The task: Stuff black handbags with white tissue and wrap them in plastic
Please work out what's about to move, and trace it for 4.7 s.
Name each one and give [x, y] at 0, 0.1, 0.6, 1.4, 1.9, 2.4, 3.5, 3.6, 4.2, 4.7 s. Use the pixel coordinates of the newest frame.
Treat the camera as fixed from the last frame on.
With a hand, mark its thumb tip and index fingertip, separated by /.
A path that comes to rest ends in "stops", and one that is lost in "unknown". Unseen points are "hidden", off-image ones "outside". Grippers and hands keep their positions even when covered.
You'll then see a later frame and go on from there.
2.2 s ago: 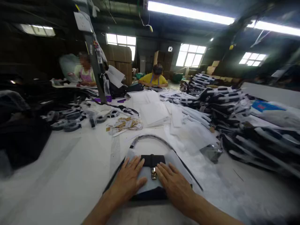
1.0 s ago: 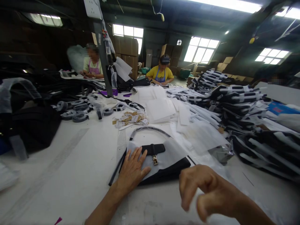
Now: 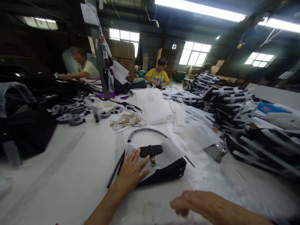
flat white foam pad: [180, 116] [180, 116] [180, 116] [180, 116] [179, 114] [179, 104] [150, 159] [149, 161] [153, 167] [152, 159]
left hand: [146, 169]/[149, 156] [146, 168]/[149, 156] [144, 168]/[139, 149] [154, 166]/[157, 151] unknown
right hand: outside/[182, 222] [183, 198]/[189, 204] [157, 167]/[156, 147] [158, 167]/[157, 148] [176, 119]/[179, 117] [184, 115]/[182, 108] [173, 164]/[158, 160] [172, 164]/[158, 162] [161, 186]/[158, 167] [159, 167]/[157, 159]

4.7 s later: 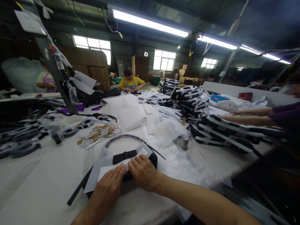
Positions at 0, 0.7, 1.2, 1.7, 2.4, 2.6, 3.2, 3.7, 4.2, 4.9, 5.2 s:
black handbag with tissue cover: [123, 170] [116, 155] [117, 156] [127, 168] [126, 169] [120, 172] [120, 174] [120, 168] [120, 159] [120, 175] [121, 175]
flat white foam pad: [122, 167] hidden hidden [124, 164] [122, 165] [116, 167] [112, 174] [116, 162] [117, 167] [118, 174] [121, 173]
clear plastic strip: hidden [160, 168] [141, 171] [134, 160] [126, 148] [133, 143] [123, 159] [123, 164] [121, 169] [127, 163] [130, 168]
left hand: [115, 181]/[127, 166] [105, 167]/[104, 154] [105, 167]/[105, 154] [121, 176]/[128, 165] [121, 176]/[127, 164] [113, 182]/[121, 169] [111, 182]/[119, 164] [107, 176]/[122, 160] [106, 164]/[119, 149] [119, 185]/[131, 173] [113, 188]/[125, 171]
right hand: [131, 173]/[129, 165] [150, 164]/[152, 152] [130, 175]/[133, 158] [118, 205]/[111, 210] [120, 150]/[122, 149] [129, 143]/[131, 143] [130, 166]/[127, 168] [126, 190]/[119, 192] [113, 197]/[114, 198] [136, 162]/[123, 157] [137, 170]/[132, 172]

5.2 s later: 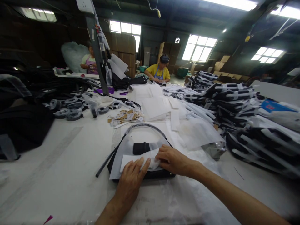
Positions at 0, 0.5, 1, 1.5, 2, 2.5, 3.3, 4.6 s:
flat white foam pad: [142, 161] [142, 161] [142, 161] [142, 161] [142, 161] [142, 161] [146, 154] [147, 161]
long white foam stick: hidden hidden hidden hidden [195, 108] [203, 102] [156, 175] hidden
clear plastic strip: [154, 159] [158, 164] [157, 158] [156, 154] [156, 154] [156, 154] [158, 157] [159, 163]
left hand: [137, 172]/[149, 161] [145, 176]/[156, 167] [154, 174]/[160, 167] [154, 175]/[158, 169] unknown
right hand: [162, 164]/[157, 164] [164, 179]/[160, 177] [163, 179]/[159, 176] [171, 146]/[171, 147] [200, 112]/[202, 111] [207, 108]/[205, 108] [166, 177]/[162, 177] outside

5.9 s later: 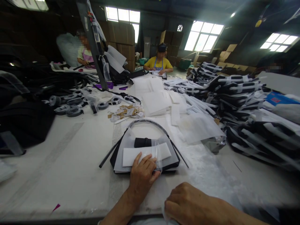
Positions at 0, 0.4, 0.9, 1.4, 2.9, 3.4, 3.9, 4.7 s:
left hand: [157, 167]/[158, 168] [150, 168]/[157, 161] [153, 161]/[156, 164] [156, 163]/[160, 160] [161, 172]/[162, 160] [160, 171]/[162, 160] stops
right hand: [169, 214]/[172, 219] [155, 165]/[155, 166] [155, 150]/[156, 151] [156, 150]/[158, 150] [242, 154]/[239, 158] [216, 130]/[215, 133] unknown

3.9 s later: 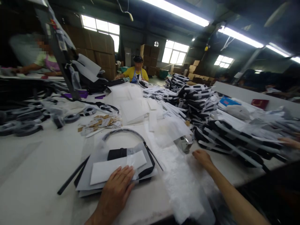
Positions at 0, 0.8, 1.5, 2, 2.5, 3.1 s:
flat white foam pad: [118, 167] [118, 167] [118, 167] [121, 168] [120, 168] [124, 161]
clear plastic strip: [133, 161] [133, 161] [133, 161] [134, 160] [133, 163] [138, 157]
left hand: [131, 183]/[136, 173] [131, 184]/[134, 171] [130, 185]/[133, 172] [106, 161]/[109, 153] [90, 201]/[101, 180] [93, 182]/[106, 169]

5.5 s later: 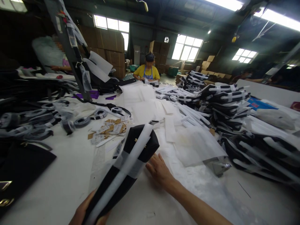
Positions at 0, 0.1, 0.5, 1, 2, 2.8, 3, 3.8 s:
black handbag with tissue cover: hidden hidden [128, 171] [152, 190] [147, 191] [154, 193] stops
long white foam stick: hidden hidden [126, 173] [155, 209] [158, 208] [166, 210] stops
clear plastic strip: hidden hidden [137, 162] [167, 181] [171, 191] [170, 182] stops
clear plastic strip: [159, 175] [161, 176] [158, 193] outside [141, 171] [140, 205] [140, 202] [143, 209]
right hand: [148, 161]/[145, 153] [152, 168]/[146, 159] unknown

